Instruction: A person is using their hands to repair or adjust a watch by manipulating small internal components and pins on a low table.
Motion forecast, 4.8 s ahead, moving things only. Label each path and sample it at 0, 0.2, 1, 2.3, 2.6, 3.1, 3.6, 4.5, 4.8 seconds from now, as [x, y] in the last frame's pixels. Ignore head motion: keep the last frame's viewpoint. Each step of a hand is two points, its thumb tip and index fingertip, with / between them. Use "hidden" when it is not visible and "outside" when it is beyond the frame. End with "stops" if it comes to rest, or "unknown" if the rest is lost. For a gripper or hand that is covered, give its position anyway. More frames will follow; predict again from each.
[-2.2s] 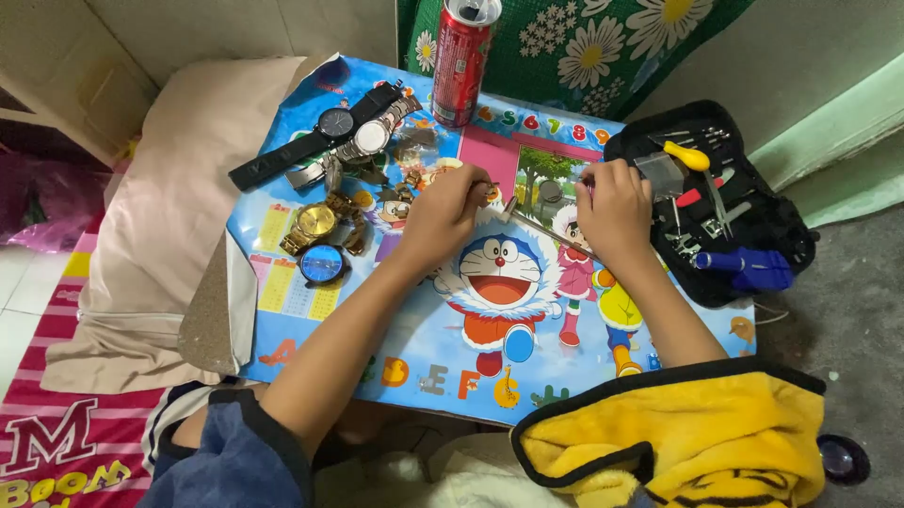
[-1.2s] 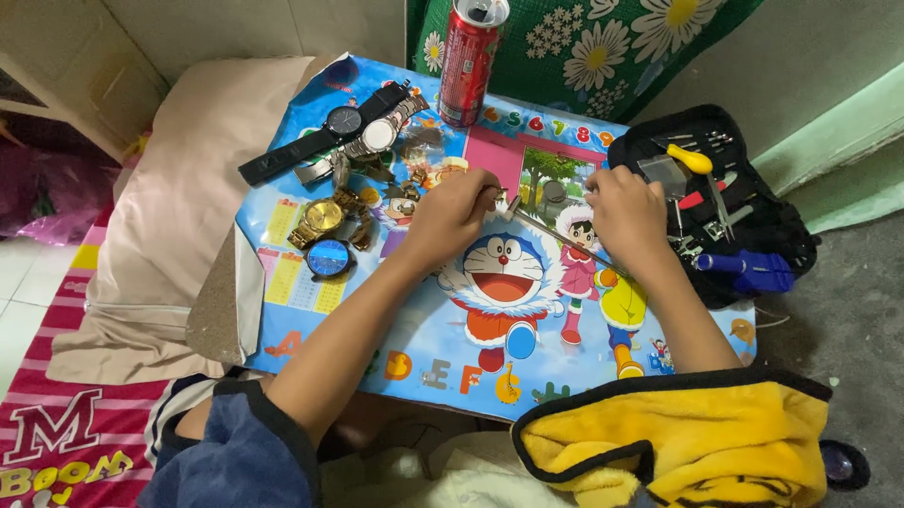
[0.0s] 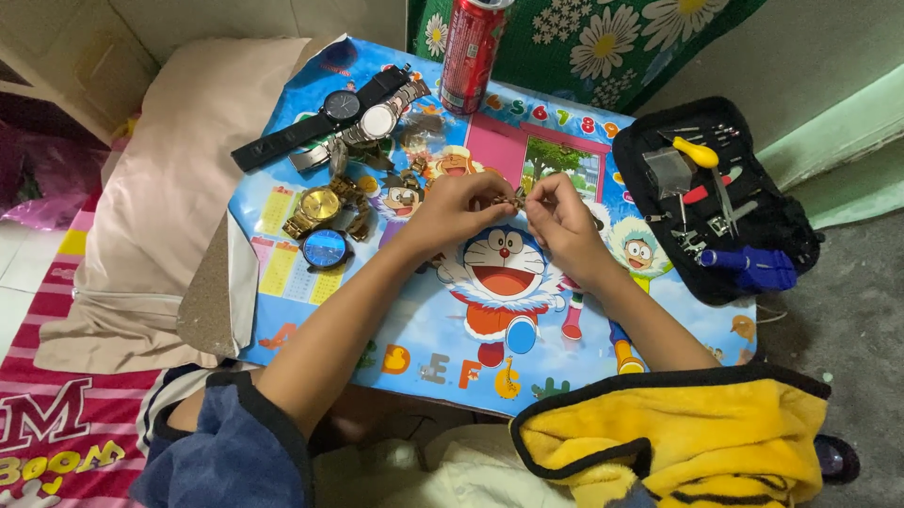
left hand: [512, 206]/[515, 196] [513, 203]/[514, 194] [517, 206]/[518, 197] [516, 217]/[516, 210] [514, 221]/[515, 216] [508, 226]/[511, 223] [503, 224]/[507, 223] stops
right hand: [529, 202]/[532, 199] [525, 204]/[533, 194] [527, 205]/[528, 196] [518, 216]/[516, 206] [517, 217]/[517, 208] [515, 221]/[515, 212] [566, 178]/[572, 167] [565, 188]/[566, 189] [565, 192]/[569, 190]

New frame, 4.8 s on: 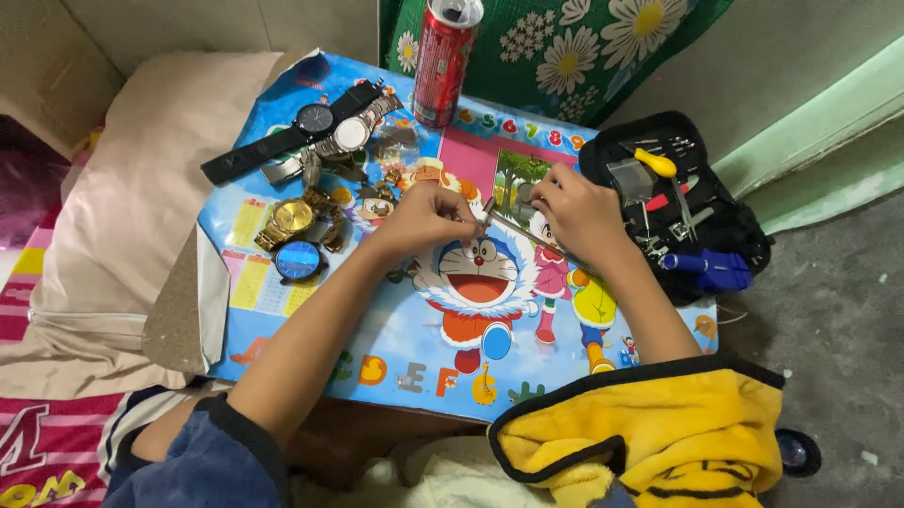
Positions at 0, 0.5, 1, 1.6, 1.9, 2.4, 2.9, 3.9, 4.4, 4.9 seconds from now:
left hand: [475, 232]/[478, 235] [477, 236]/[477, 236] [477, 234]/[477, 235] [475, 234]/[478, 235] [478, 235]/[479, 233] [477, 236]/[478, 236] [478, 239]/[478, 240] [483, 249]/[483, 247] [484, 248]/[483, 246] [480, 225]/[479, 223]
right hand: [535, 202]/[540, 200] [535, 203]/[541, 202] [539, 188]/[539, 187] [625, 180]/[627, 180] [628, 206]/[637, 204] [568, 196]/[570, 200] [506, 214]/[511, 158] [487, 231]/[491, 230] [486, 235]/[486, 231] [502, 214]/[477, 201]

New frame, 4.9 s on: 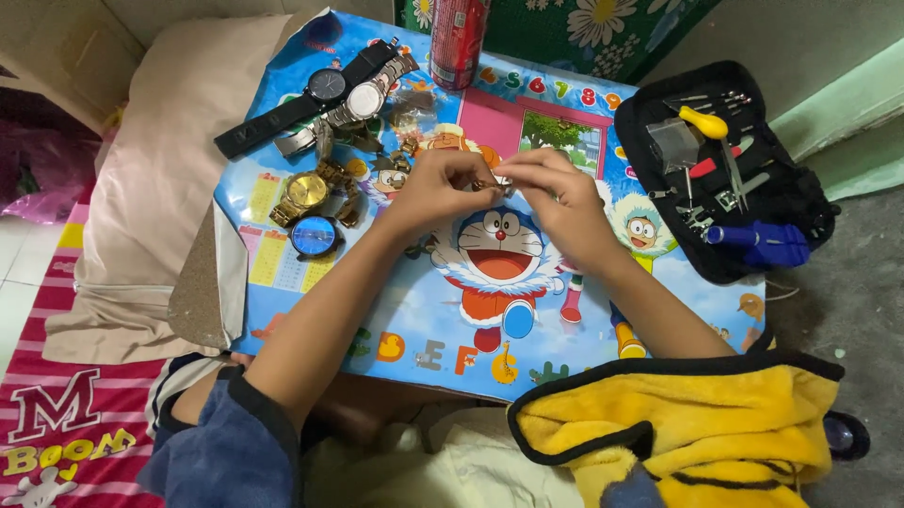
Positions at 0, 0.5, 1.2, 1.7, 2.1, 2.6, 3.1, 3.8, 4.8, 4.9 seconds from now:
gold metal watch band piece: [484, 185] [484, 180] [486, 193] [486, 194] [487, 198] [487, 197] [484, 181] [506, 187] [480, 181] [480, 183]
left hand: [501, 196]/[500, 193] [502, 192]/[493, 187] [507, 203]/[497, 200] [508, 204]/[495, 202] [510, 208]/[495, 204] [512, 205]/[497, 198] [504, 189]/[506, 185] [510, 185]/[513, 179] [483, 186]/[491, 177] [481, 187]/[490, 178]
right hand: [525, 183]/[497, 170] [527, 188]/[497, 165] [510, 184]/[505, 188] [512, 183]/[510, 193] [509, 185]/[509, 195] [510, 185]/[508, 196] [497, 203]/[496, 177] [511, 187]/[508, 177] [530, 185]/[538, 180] [541, 173]/[542, 173]

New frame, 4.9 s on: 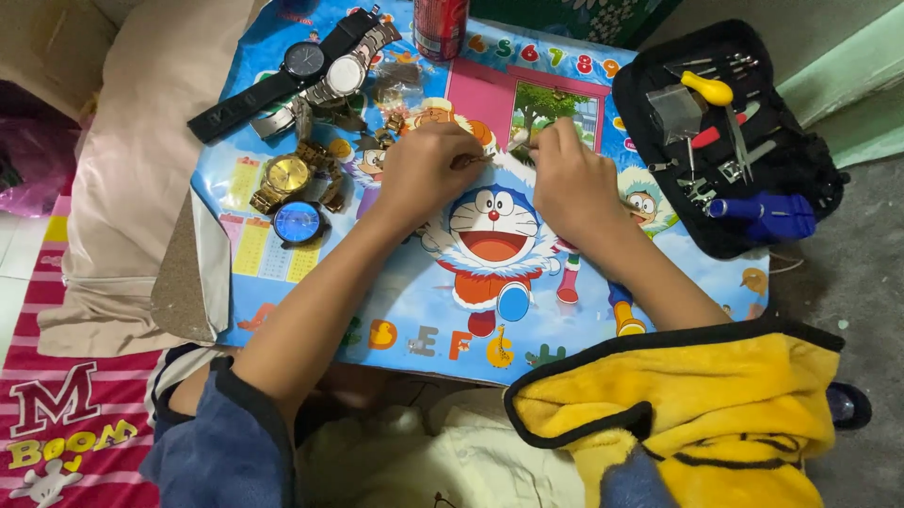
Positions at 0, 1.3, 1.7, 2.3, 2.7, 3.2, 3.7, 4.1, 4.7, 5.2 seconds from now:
gold metal watch band piece: [473, 159] [474, 164] [473, 164] [477, 162] [449, 148] [465, 149] [481, 150] [493, 151] [487, 154] [482, 159]
small metal watch hammer: [528, 155] [515, 152] [506, 164] [507, 161] [478, 142] [507, 120] [519, 134] [517, 140] [509, 152] [511, 156]
left hand: [474, 164]/[484, 154] [482, 169]/[481, 161] [482, 169]/[483, 159] [484, 173]/[477, 165] [457, 156]/[449, 151] [468, 170]/[464, 168] [492, 168]/[494, 161] [495, 160]/[494, 150] [493, 169]/[488, 153] [493, 174]/[489, 162]
right hand: [537, 147]/[538, 147] [523, 154]/[522, 152] [511, 165]/[512, 162] [511, 165]/[511, 165] [497, 151]/[488, 148] [516, 125]/[511, 114] [535, 145]/[536, 135] [533, 158]/[533, 142] [514, 157]/[517, 154] [516, 159]/[518, 158]

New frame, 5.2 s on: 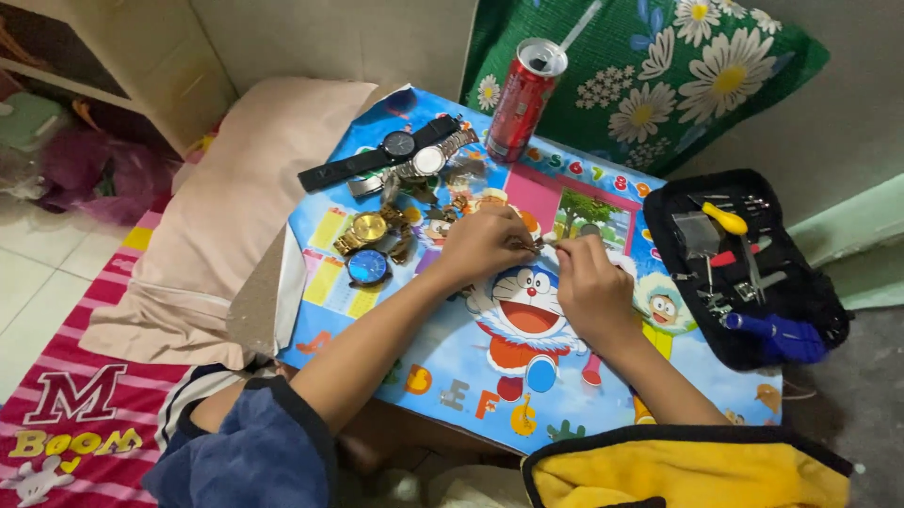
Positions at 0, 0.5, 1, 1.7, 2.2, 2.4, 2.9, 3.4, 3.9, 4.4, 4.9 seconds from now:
gold metal watch band piece: [525, 244] [526, 245] [525, 243] [553, 236] [543, 251] [551, 253] [554, 264] [544, 251] [538, 251] [525, 228] [536, 226]
small metal watch hammer: [554, 246] [553, 246] [560, 237] hidden hidden hidden hidden hidden hidden [586, 273] [586, 273]
left hand: [534, 258]/[531, 248] [530, 252]/[529, 243] [530, 251]/[528, 241] [553, 244]/[557, 237] [552, 255]/[555, 244] [547, 242]/[554, 241] [557, 275]/[556, 257] [548, 250]/[551, 245] [550, 256]/[549, 251] [541, 227]/[539, 233] [538, 222]/[547, 223]
right hand: [558, 249]/[559, 248] [558, 249]/[558, 249] [569, 244]/[571, 244] [557, 256]/[562, 235] [557, 256]/[558, 243] [555, 257]/[562, 248] [540, 265]/[561, 258] [548, 257]/[556, 250] [555, 256]/[555, 256] [638, 234]/[634, 234] [609, 241]/[609, 229]

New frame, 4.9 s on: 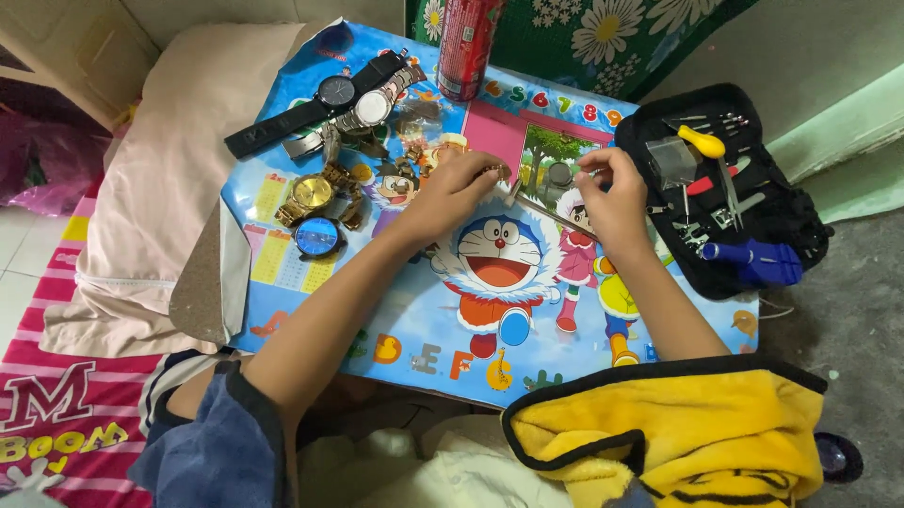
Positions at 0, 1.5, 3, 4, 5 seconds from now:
gold metal watch band piece: [497, 171] [491, 175] [486, 180] [508, 194] [507, 198]
left hand: [499, 166]/[510, 166] [491, 154]/[500, 164] [494, 162]/[502, 164] [518, 199]/[518, 190] [513, 200]/[514, 193]
right hand: [578, 178]/[578, 166] [569, 152]/[561, 140] [581, 182]/[580, 171] [526, 199]/[524, 191] [540, 183]/[538, 177]

